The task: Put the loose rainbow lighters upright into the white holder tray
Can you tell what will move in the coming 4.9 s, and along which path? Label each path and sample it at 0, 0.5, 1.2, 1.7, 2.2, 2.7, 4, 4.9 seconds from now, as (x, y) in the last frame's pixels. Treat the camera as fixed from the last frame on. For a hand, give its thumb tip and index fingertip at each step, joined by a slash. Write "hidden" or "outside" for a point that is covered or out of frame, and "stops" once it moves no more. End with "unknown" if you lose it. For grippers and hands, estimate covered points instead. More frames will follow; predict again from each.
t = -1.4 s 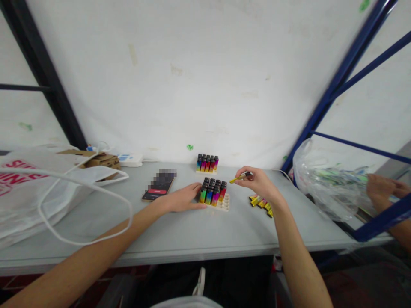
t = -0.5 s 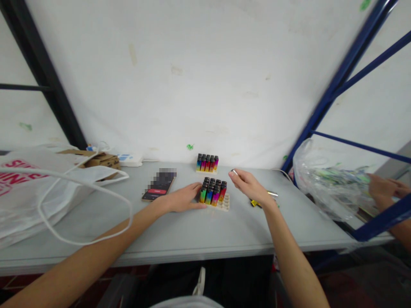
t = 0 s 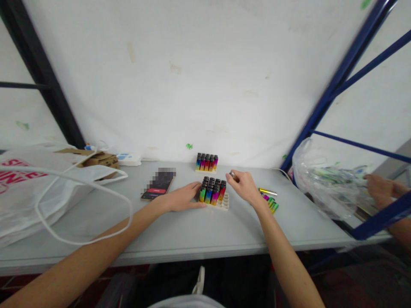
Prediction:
white-yellow lighter: (233, 175) (230, 178) (223, 195) stops
green-yellow lighter: (273, 207) (273, 207) (273, 207) (273, 207) (273, 207) hidden (266, 201) (237, 176)
right hand: (227, 176)/(236, 184) (224, 178)/(231, 185) (223, 194)/(222, 195) (223, 197)/(226, 196) (246, 173)/(248, 179) (255, 197)/(250, 191) (259, 195)/(261, 198) (230, 175)/(237, 183)

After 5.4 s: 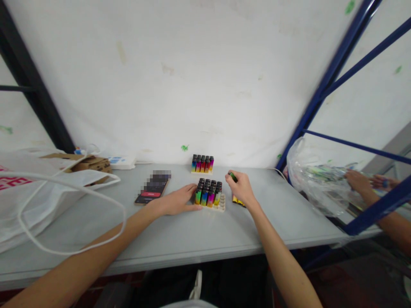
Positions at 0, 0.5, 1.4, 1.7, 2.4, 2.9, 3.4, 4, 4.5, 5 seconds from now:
green-yellow lighter: (233, 177) (228, 184) (218, 199) stops
pink-yellow lighter: (245, 198) (245, 198) (245, 198) (245, 198) (244, 202) (243, 199) (246, 195) (242, 176) stops
right hand: (226, 176)/(232, 183) (222, 180)/(222, 183) (221, 194)/(225, 194) (247, 186)/(247, 186) (244, 194)/(244, 193) (243, 215)/(242, 197) (237, 193)/(238, 191) (236, 170)/(236, 176) (231, 174)/(241, 183) (232, 174)/(241, 183)

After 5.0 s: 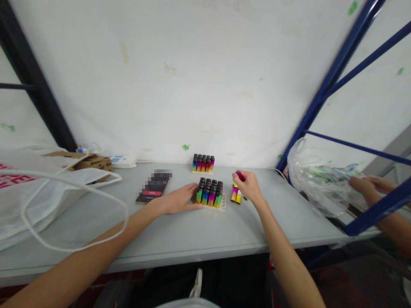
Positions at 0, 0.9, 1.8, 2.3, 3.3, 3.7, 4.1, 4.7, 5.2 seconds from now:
pink-yellow lighter: (241, 176) (225, 187) stops
white-yellow lighter: (239, 196) (239, 196) (237, 197) (236, 196) (239, 170) (240, 172) (238, 174) (232, 182) (226, 192)
right hand: (232, 174)/(241, 183) (224, 184)/(230, 191) (236, 198)/(237, 192) (239, 190)/(236, 183) (232, 167)/(238, 179) (234, 169)/(240, 182) (232, 170)/(240, 183) (228, 178)/(235, 186) (226, 191)/(229, 189)

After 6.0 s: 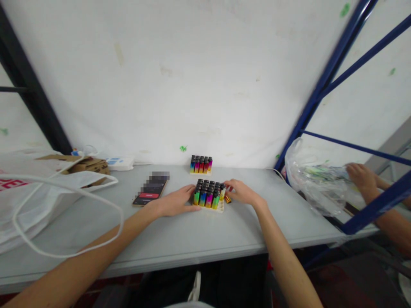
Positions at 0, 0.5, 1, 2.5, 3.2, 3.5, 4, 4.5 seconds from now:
pink-yellow lighter: (228, 196) (235, 189) (243, 173) (226, 195) (222, 195) stops
white-yellow lighter: (236, 185) (236, 185) (236, 185) (236, 185) (236, 185) (236, 185) (238, 183) (244, 168)
right hand: (227, 192)/(223, 191) (230, 189)/(230, 189) (234, 168)/(237, 179) (225, 193)/(222, 195) (222, 196)/(218, 193) (243, 179)/(241, 179) (240, 186)/(239, 184) (245, 162)/(240, 166)

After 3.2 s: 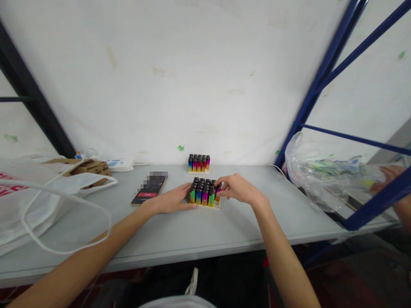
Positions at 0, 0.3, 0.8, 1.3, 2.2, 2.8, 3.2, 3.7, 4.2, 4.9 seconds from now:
white-yellow lighter: (235, 184) (235, 184) (236, 181) (239, 166) (225, 170) (224, 171) (221, 192) (219, 195) stops
right hand: (218, 194)/(214, 191) (240, 176)/(238, 177) (239, 184)/(237, 181) (239, 160)/(236, 164) (218, 169)/(226, 180) (219, 169)/(218, 177) (218, 191)/(224, 195) (221, 197)/(222, 191) (220, 199)/(224, 195) (245, 189)/(247, 184)

